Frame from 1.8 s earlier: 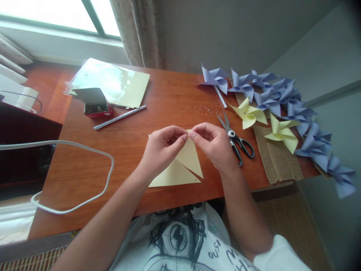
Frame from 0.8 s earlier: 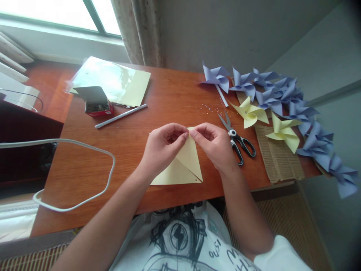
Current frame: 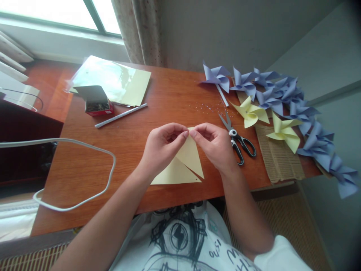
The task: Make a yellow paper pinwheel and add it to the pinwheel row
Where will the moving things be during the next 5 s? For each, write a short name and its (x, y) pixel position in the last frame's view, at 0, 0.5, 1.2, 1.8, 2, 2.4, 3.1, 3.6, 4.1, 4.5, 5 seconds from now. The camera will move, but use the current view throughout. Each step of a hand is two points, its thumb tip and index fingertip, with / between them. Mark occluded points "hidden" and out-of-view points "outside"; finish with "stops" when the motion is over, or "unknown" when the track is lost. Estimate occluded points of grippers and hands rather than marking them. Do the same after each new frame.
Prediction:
left hand: (194, 136)/(190, 135) (195, 137)/(190, 136) (194, 137)/(190, 136) (192, 137)/(189, 137) (192, 135)/(189, 136) (190, 136)/(187, 137) (189, 137)/(189, 138) (190, 136)/(187, 137) (185, 135)/(186, 137) stops

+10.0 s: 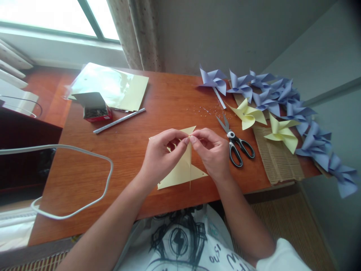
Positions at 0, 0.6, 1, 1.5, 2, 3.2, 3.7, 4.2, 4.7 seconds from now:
black and white scissors: (233, 139) (233, 139) (233, 139) (233, 139) (232, 138) (205, 145) stops
right hand: (191, 138)/(189, 139) (193, 136)/(191, 137) (192, 137)/(190, 142) (193, 138)/(191, 141) (235, 152)/(236, 140) (204, 158)/(207, 136) stops

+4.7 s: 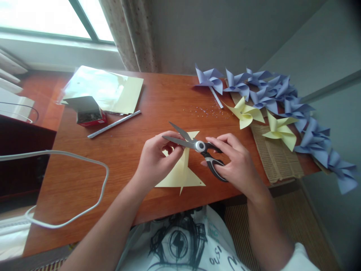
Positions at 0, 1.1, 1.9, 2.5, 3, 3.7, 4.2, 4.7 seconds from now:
yellow paper square with diagonal cuts: (180, 163) (175, 162) (176, 162) (178, 162) (178, 163) (179, 166) (176, 167) (174, 167)
black and white scissors: (202, 148) (222, 126) (222, 133) (225, 136) stops
left hand: (183, 147)/(185, 144) (186, 140)/(181, 141) (187, 144)/(181, 147) (187, 142)/(182, 146) (187, 143)/(182, 146) (189, 147)/(187, 143) stops
right hand: (203, 161)/(206, 138) (227, 132)/(211, 133) (222, 146)/(223, 135) (229, 147)/(231, 134) (230, 150)/(233, 138) (195, 148)/(193, 151) (194, 151)/(192, 155) (193, 153)/(191, 157)

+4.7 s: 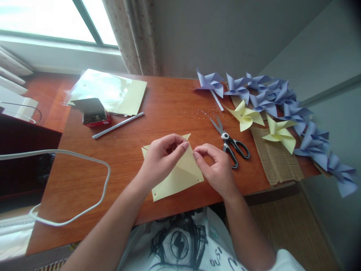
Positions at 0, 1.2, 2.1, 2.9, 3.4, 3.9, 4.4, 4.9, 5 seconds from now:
yellow paper square with diagonal cuts: (177, 167) (189, 150) (185, 150) (184, 150) (183, 154) (180, 158) (177, 157) (177, 161) (178, 161)
left hand: (192, 145)/(188, 150) (174, 130)/(171, 135) (175, 130)/(173, 136) (175, 132)/(173, 137) (181, 137)/(174, 147) (179, 139)/(179, 133) (185, 143)/(185, 143) (187, 142)/(187, 144) (188, 142)/(186, 145)
right hand: (195, 153)/(193, 158) (218, 142)/(216, 143) (212, 141)/(211, 143) (211, 143)/(211, 143) (216, 140)/(213, 136) (187, 138)/(184, 138) (190, 138)/(186, 139) (187, 142)/(184, 143) (188, 141)/(185, 143)

